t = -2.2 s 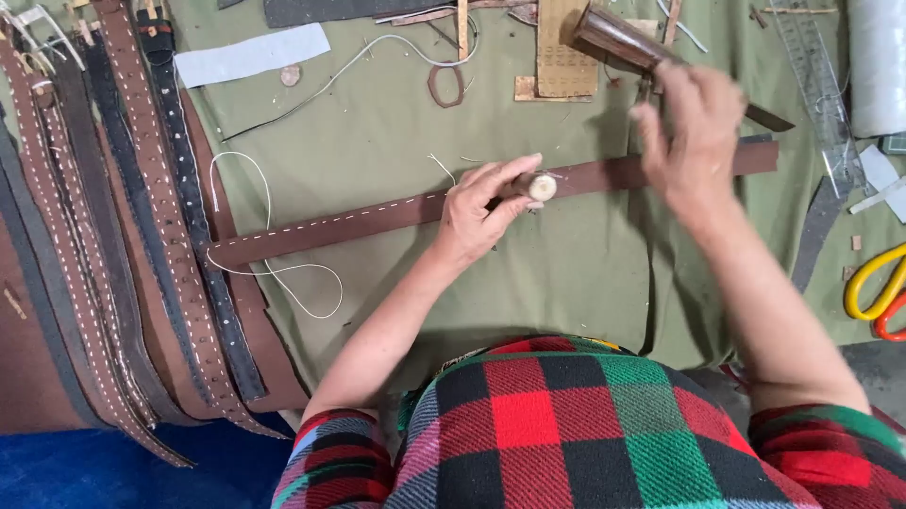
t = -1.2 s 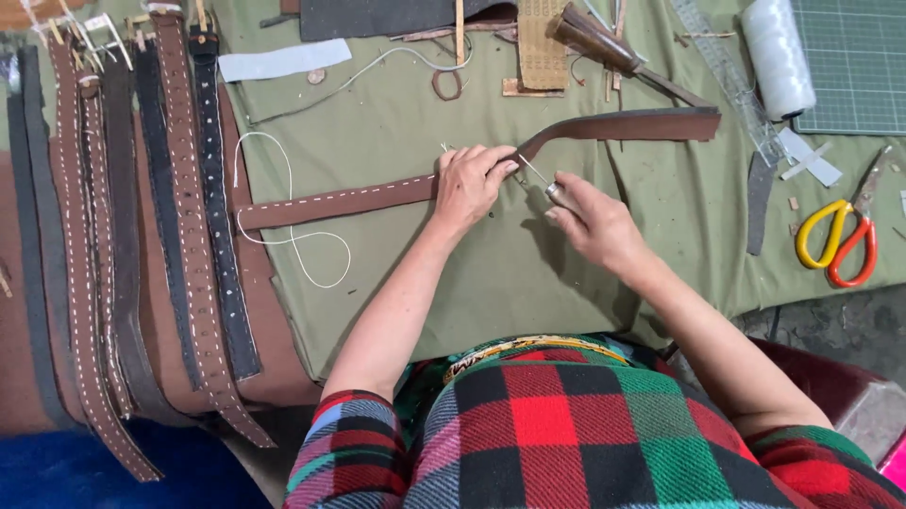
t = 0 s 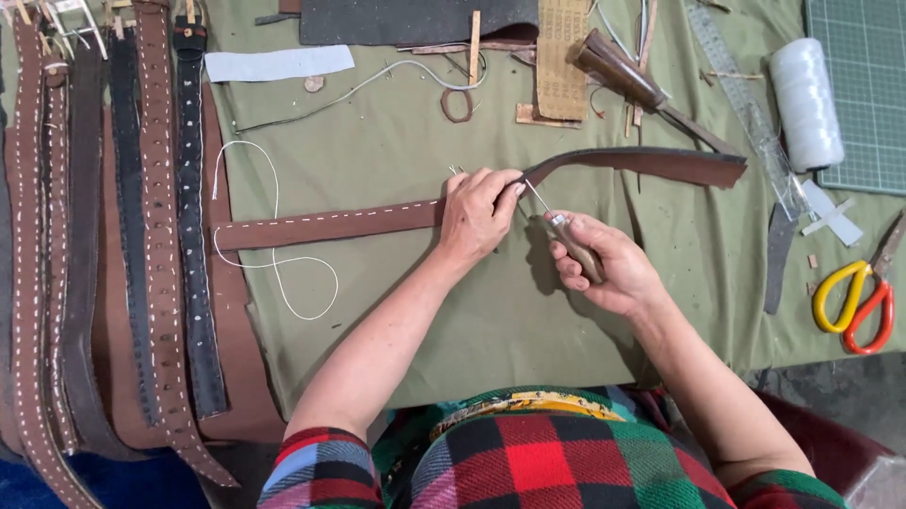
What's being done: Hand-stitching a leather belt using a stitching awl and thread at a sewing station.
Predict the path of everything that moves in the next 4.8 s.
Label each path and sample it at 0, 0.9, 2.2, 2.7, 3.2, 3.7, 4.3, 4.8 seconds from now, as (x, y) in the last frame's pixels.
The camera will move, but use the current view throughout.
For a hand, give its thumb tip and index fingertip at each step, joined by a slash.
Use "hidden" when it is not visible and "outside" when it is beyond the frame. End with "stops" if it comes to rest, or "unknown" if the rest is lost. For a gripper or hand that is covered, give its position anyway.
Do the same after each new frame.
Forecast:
wooden-handled stitching awl: (561, 228) (561, 223) (557, 222) (558, 227) (563, 225) (573, 221) (569, 222) (579, 206)
left hand: (519, 189)/(523, 177) (511, 182)/(517, 175) (512, 183)/(514, 180) (510, 180)/(512, 177) (509, 178)/(512, 173) (515, 184)/(517, 175) (508, 203)/(510, 162) (470, 215)/(472, 184)
right hand: (571, 224)/(548, 216) (558, 239)/(553, 209) (548, 237)/(552, 207) (551, 244)/(559, 205) (574, 223)/(548, 231) (566, 237)/(566, 220) (567, 236)/(563, 219) (586, 213)/(569, 195)

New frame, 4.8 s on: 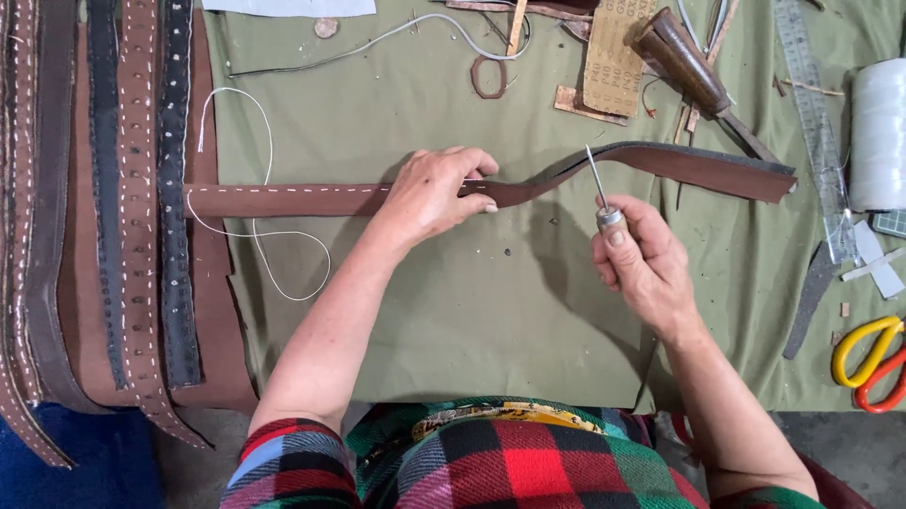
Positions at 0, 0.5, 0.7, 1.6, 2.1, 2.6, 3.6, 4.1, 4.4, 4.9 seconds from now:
brown leather belt strip with partial white stitching: (503, 194) (493, 193) (493, 193) (501, 186) (515, 196) (530, 221) (570, 246) (576, 260) (577, 264) (579, 267)
wooden-handled stitching awl: (610, 221) (550, 234) (545, 237) (555, 250) (563, 234) (571, 237) hidden hidden hidden hidden
left hand: (485, 208)/(492, 174) (477, 198)/(484, 178) (479, 200)/(487, 181) (495, 169)/(500, 163) (509, 181)/(514, 176) (531, 201)/(538, 199) (565, 229)/(579, 219) (578, 231)/(584, 234) (583, 236)/(586, 240) (590, 230)/(594, 239)
right hand: (617, 231)/(601, 205) (548, 245)/(539, 221) (542, 249)/(535, 224) (552, 266)/(549, 239) (561, 250)/(562, 223) (563, 250)/(573, 218) (605, 217)/(589, 189) (611, 222)/(603, 217) stops

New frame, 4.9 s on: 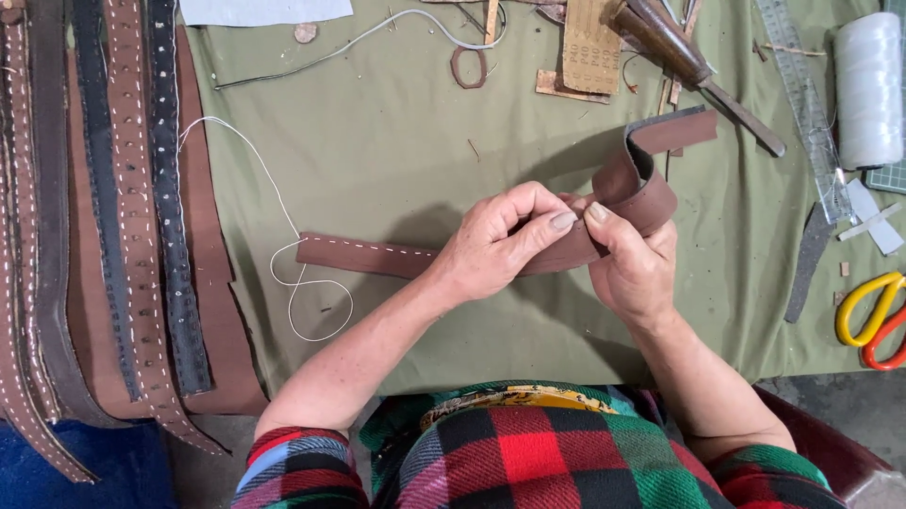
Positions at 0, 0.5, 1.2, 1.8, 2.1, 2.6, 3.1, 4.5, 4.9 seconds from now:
brown leather belt strip with partial white stitching: (566, 247) (546, 219) (529, 183) (530, 184) (533, 184) (537, 176) (540, 186) (559, 183) (563, 198)
wooden-handled stitching awl: hidden hidden (562, 230) (561, 230) (560, 230) (560, 228) (567, 231) (541, 210) hidden
left hand: (571, 208)/(577, 218) (546, 203)/(547, 189) (513, 185)/(516, 164) (515, 188)/(519, 165) (514, 188)/(522, 169) (511, 186)/(522, 175) (527, 196)/(526, 174) (529, 185)/(540, 181) (560, 214)/(560, 219)
right hand: (594, 208)/(583, 196) (544, 239)/(562, 213) (561, 242)/(550, 223) (559, 239)/(548, 224) (558, 238)/(548, 224) (555, 240)/(554, 220) (565, 239)/(554, 228) (553, 208)/(541, 195) (570, 163)/(522, 181)

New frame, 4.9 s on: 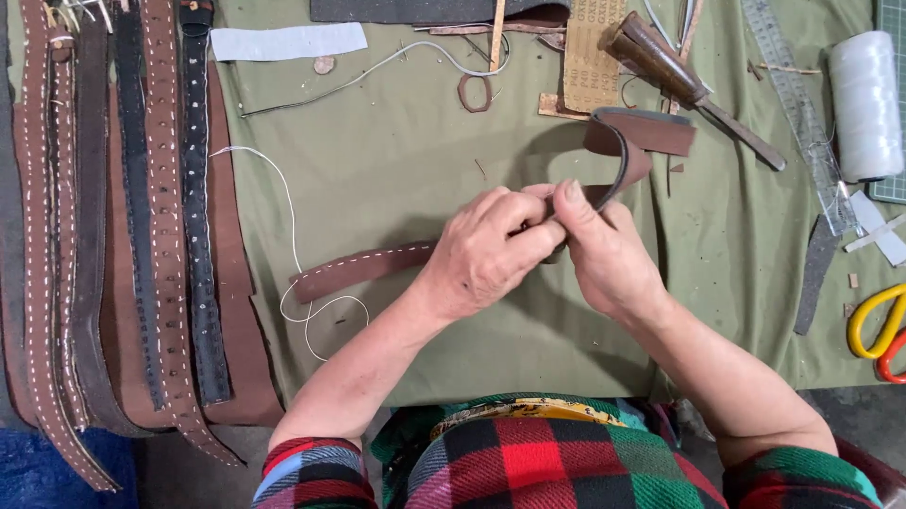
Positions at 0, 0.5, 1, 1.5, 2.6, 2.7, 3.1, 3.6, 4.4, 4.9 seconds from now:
brown leather belt strip with partial white stitching: (559, 212) (565, 216) (564, 212) (561, 221) (573, 208) (572, 202) (579, 198) (577, 210) (578, 212) (597, 220)
left hand: (555, 227)/(557, 231) (561, 226)/(564, 227) (559, 227)/(562, 228) (557, 233)/(560, 235) (571, 224)/(577, 226) (569, 219)/(578, 218) (570, 210)/(581, 212) (576, 226)/(587, 218) (583, 221)/(593, 222) (590, 235)/(604, 232)
right hand: (564, 179)/(521, 197) (584, 184)/(544, 185) (573, 184)/(551, 209) (575, 188)/(561, 222) (587, 179)/(573, 217) (585, 180)/(580, 210) (609, 179)/(562, 174) (591, 193)/(555, 183) (601, 205)/(572, 202) (610, 202)/(571, 200)

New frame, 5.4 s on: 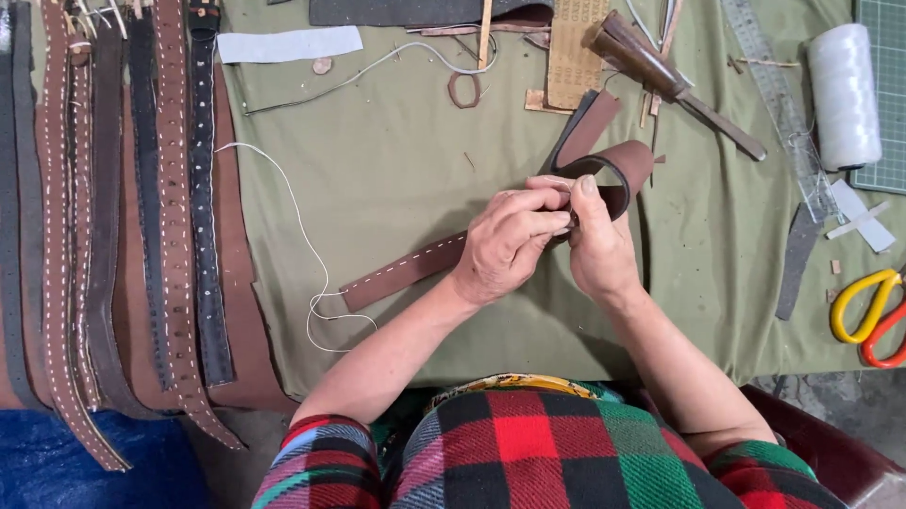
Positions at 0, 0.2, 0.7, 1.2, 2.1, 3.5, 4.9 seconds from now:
brown leather belt strip with partial white stitching: (569, 215) (564, 213) (562, 209) (548, 183) (526, 183) (513, 192) (486, 243)
wooden-handled stitching awl: hidden hidden hidden (547, 225) (540, 240) (541, 228) (533, 261)
left hand: (556, 225)/(568, 221) (555, 224)/(565, 217) (553, 218)/(565, 213) (526, 185)/(532, 179) (504, 186)/(509, 183) (502, 193)/(497, 169) (478, 194)/(484, 200)
right hand: (583, 182)/(540, 184) (575, 183)/(538, 185) (568, 187)/(549, 190) (559, 209)/(525, 225) (556, 219)/(522, 257) (542, 225)/(527, 248) (539, 248)/(519, 281)

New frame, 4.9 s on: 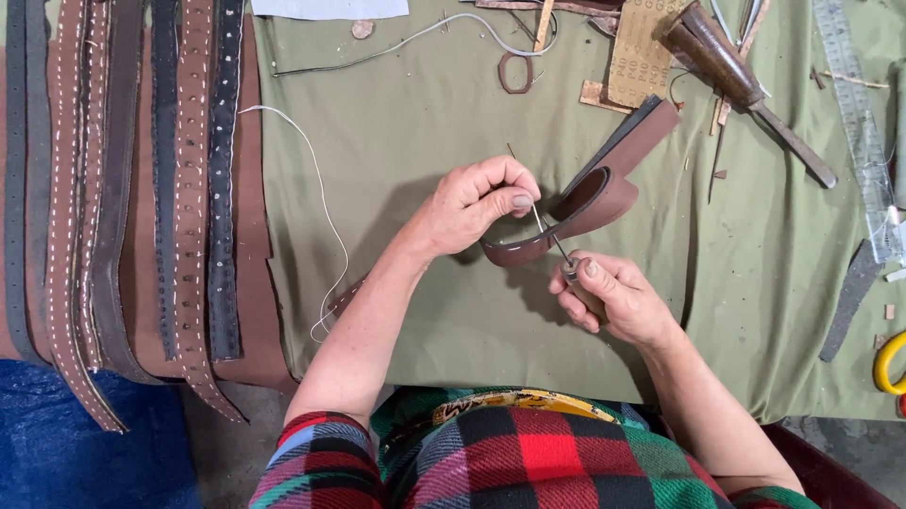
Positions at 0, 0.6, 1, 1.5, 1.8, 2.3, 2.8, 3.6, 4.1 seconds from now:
brown leather belt strip with partial white stitching: (531, 249) (524, 247) (526, 237) (530, 239) (525, 245) (522, 240) (539, 214) (541, 206) (540, 203)
wooden-handled stitching awl: (575, 271) (565, 273) (570, 266) (575, 270) (571, 274) (568, 264) (572, 249) stops
left hand: (530, 195)/(534, 202) (535, 200)/(535, 202) (539, 205)/(539, 202) (538, 206)/(538, 208) (537, 207)/(538, 212) (531, 204)/(527, 208) (540, 192)/(542, 188) (561, 201)/(550, 195) (551, 188)/(544, 189)
right hand: (584, 259)/(555, 290) (574, 255)/(552, 292) (579, 247)/(554, 283) (589, 248)/(553, 287) (584, 253)/(552, 292) (564, 257)/(566, 297) (580, 246)/(556, 258) (555, 262)/(561, 244) (547, 263)/(547, 255)

